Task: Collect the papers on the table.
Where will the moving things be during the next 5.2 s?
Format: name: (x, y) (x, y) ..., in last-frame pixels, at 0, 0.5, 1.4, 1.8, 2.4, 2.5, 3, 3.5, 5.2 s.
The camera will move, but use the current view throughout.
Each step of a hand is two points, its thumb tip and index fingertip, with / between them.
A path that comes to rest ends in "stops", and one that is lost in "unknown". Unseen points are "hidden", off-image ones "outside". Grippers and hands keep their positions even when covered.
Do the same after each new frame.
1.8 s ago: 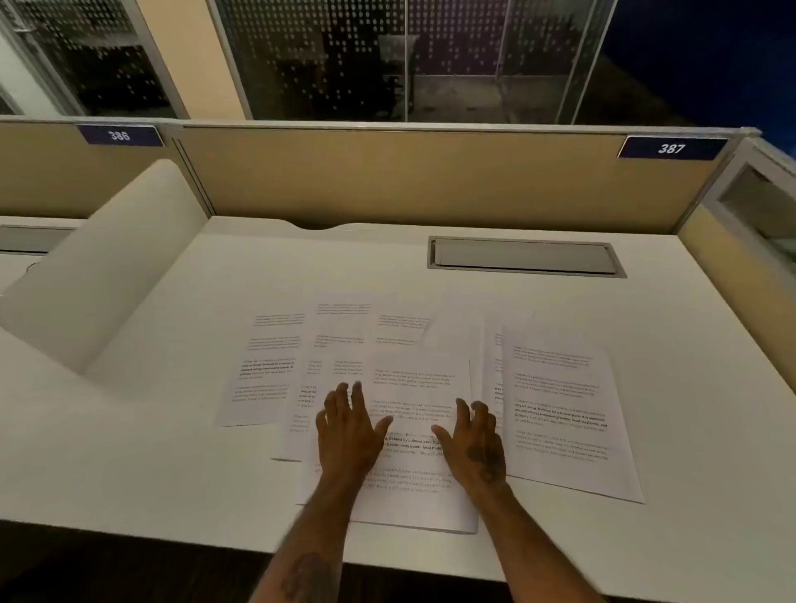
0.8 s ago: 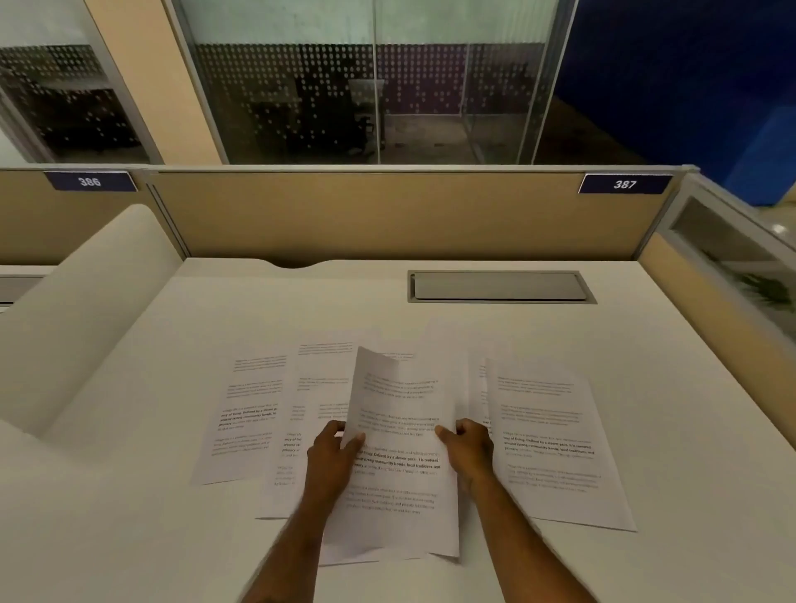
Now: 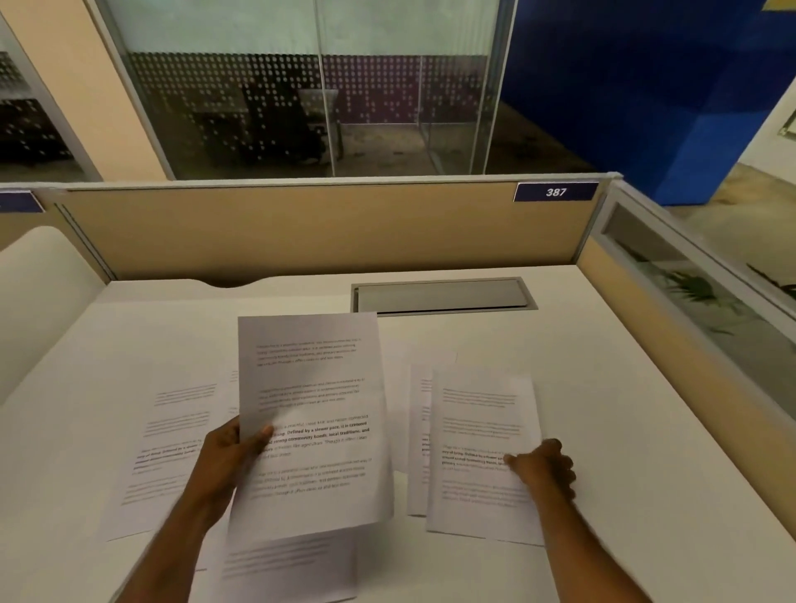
printed paper stack: (311, 425) (309, 414) (305, 408) (300, 402) (256, 365) (248, 368) (288, 361) (283, 384) (29, 499)
printed paper sheets: (485, 453) (459, 435) (446, 431) (452, 421) (381, 313) (385, 301) hidden hidden hidden
printed paper sheets: (292, 563) (292, 563) (292, 563) (292, 563) (292, 563) (292, 563) (292, 563) (292, 563) (257, 522)
left hand: (272, 430)/(277, 421) (270, 418)/(275, 410) (262, 417)/(265, 407) (258, 411)/(262, 401) (233, 371)/(239, 359) (218, 372)/(224, 360) (234, 377)/(244, 369) (245, 401)/(243, 382) outside
right hand: (505, 462)/(540, 459) (503, 432)/(508, 443) (474, 448)/(505, 444) (492, 416)/(500, 405) (430, 330)/(417, 312) (429, 323)/(414, 301) (345, 331)/(338, 328) (331, 338)/(346, 322) (226, 515)/(265, 512)

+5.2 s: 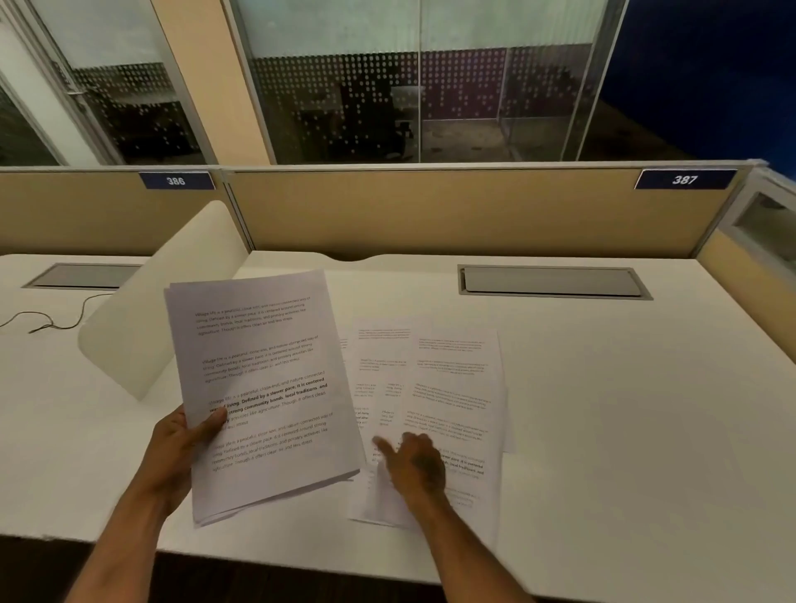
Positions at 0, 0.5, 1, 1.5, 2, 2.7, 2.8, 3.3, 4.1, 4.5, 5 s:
printed paper stack: (264, 392) (275, 391) (284, 392) (311, 373) (390, 364) (335, 374) (322, 373) (272, 368) (273, 365) (278, 347) (295, 336)
printed paper sheets: (442, 429) (430, 429) (430, 433) (477, 322) hidden hidden hidden hidden hidden hidden hidden
printed paper sheets: hidden hidden hidden hidden hidden (460, 388) (459, 387) (453, 375) (398, 402) (446, 298) hidden
left hand: (224, 415)/(231, 402) (236, 409)/(241, 396) (243, 410)/(248, 398) (273, 392)/(277, 379) (340, 374)/(346, 369) (299, 393)/(300, 377) (287, 394)/(288, 378) (234, 386)/(238, 374) (236, 380)/(241, 368) (245, 364)/(247, 351) (249, 347)/(263, 348)
right hand: (382, 437)/(405, 444) (453, 460)/(492, 453) (450, 457)/(464, 462) (518, 328)/(520, 303) (425, 356)/(442, 339) (488, 390)/(512, 390) (483, 405)/(515, 405) (465, 388)/(475, 386) (429, 425)/(447, 418) (471, 317)/(473, 306) (330, 341)/(357, 313)

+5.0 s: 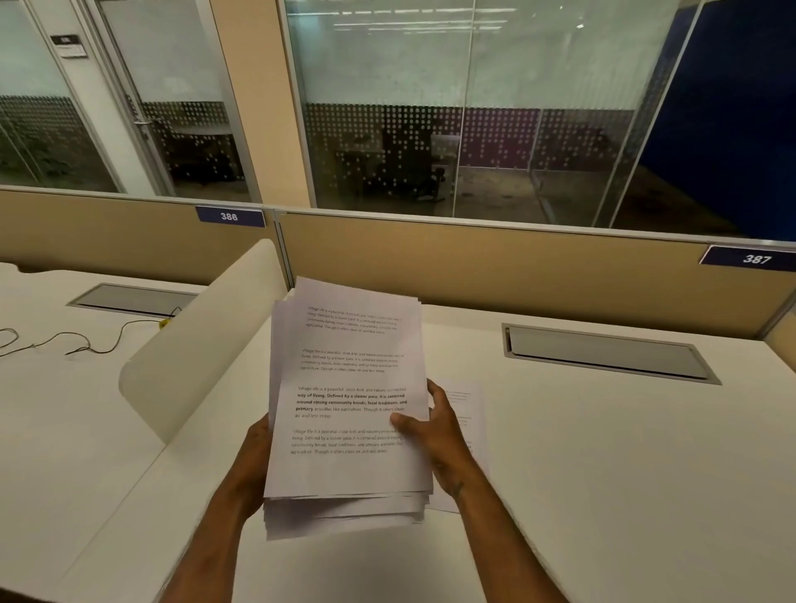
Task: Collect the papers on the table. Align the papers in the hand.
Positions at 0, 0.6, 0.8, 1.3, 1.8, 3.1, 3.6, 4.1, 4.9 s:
printed paper stack: (348, 404) (294, 427) (270, 435) (244, 438) (237, 449) (499, 424) (566, 406) (577, 453) (575, 439)
printed paper sheets: (465, 423) (432, 443) (436, 441) (401, 422) (377, 449) hidden hidden hidden hidden
left hand: (297, 411)/(313, 415) (253, 452)/(254, 431) (234, 460)/(230, 442) (203, 470)/(207, 449) (191, 484)/(194, 462) (436, 396)/(456, 403) (529, 431)/(525, 425) (532, 408)/(528, 404) (543, 424)/(541, 409)
right hand: (387, 415)/(413, 382) (447, 426)/(479, 428) (448, 455)/(486, 449) (416, 431)/(421, 425) (390, 464)/(418, 454) (535, 442)/(536, 414) (614, 419)/(607, 409) (664, 413)/(628, 412) (609, 425)/(611, 409)

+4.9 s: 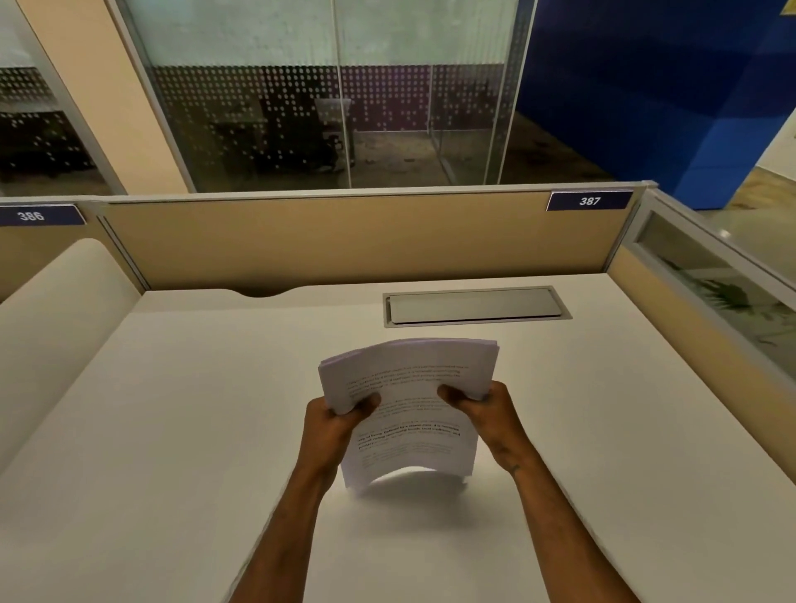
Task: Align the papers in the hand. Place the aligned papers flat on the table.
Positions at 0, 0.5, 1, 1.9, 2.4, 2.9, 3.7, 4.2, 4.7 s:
printed paper stack: (408, 408) (416, 422) (415, 417) (397, 391) (408, 416) (414, 421) (424, 365) (399, 333) (388, 342)
left hand: (376, 400)/(376, 385) (387, 418)/(385, 402) (342, 358)/(374, 363) (319, 342)/(316, 349) (299, 400)/(308, 392) (352, 422)/(354, 424) (352, 333)/(318, 311) (374, 378)/(372, 374) (342, 369)/(340, 366)
right hand: (437, 388)/(440, 371) (437, 414)/(439, 399) (490, 353)/(462, 372) (484, 425)/(470, 407) (486, 396)/(472, 390) (476, 415)/(470, 405) (478, 378)/(470, 372) (446, 373)/(445, 362) (455, 386)/(443, 376)

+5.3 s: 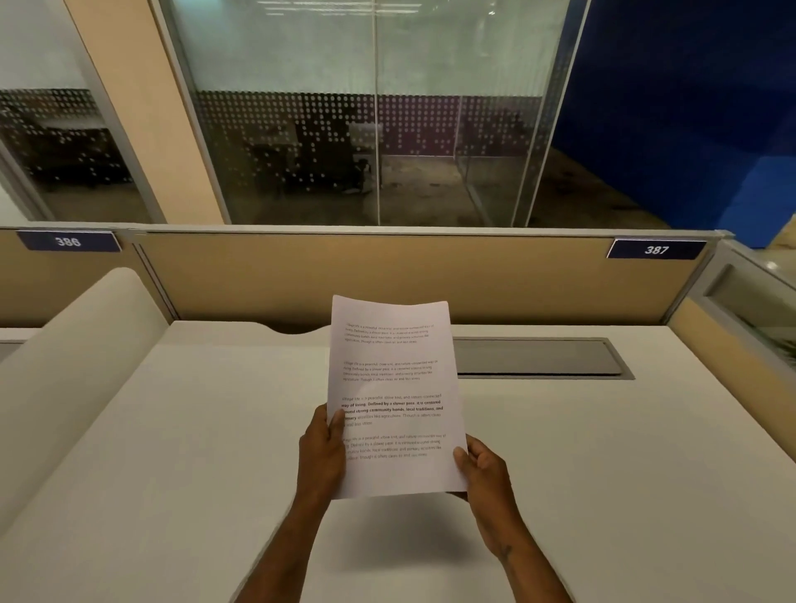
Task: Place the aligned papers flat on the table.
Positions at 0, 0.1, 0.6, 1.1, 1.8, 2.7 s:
printed paper stack: (396, 395) (391, 390) (377, 384) (377, 374) stops
left hand: (339, 411)/(344, 420) (337, 405)/(343, 414) (334, 387)/(337, 398) (339, 380)/(329, 378) (325, 408)/(325, 405) (321, 412)/(318, 408)
right hand: (459, 452)/(443, 438) (454, 446)/(438, 427) (429, 417)/(433, 400) (422, 402)/(428, 390) (424, 413)/(423, 413) (423, 412)/(425, 412)

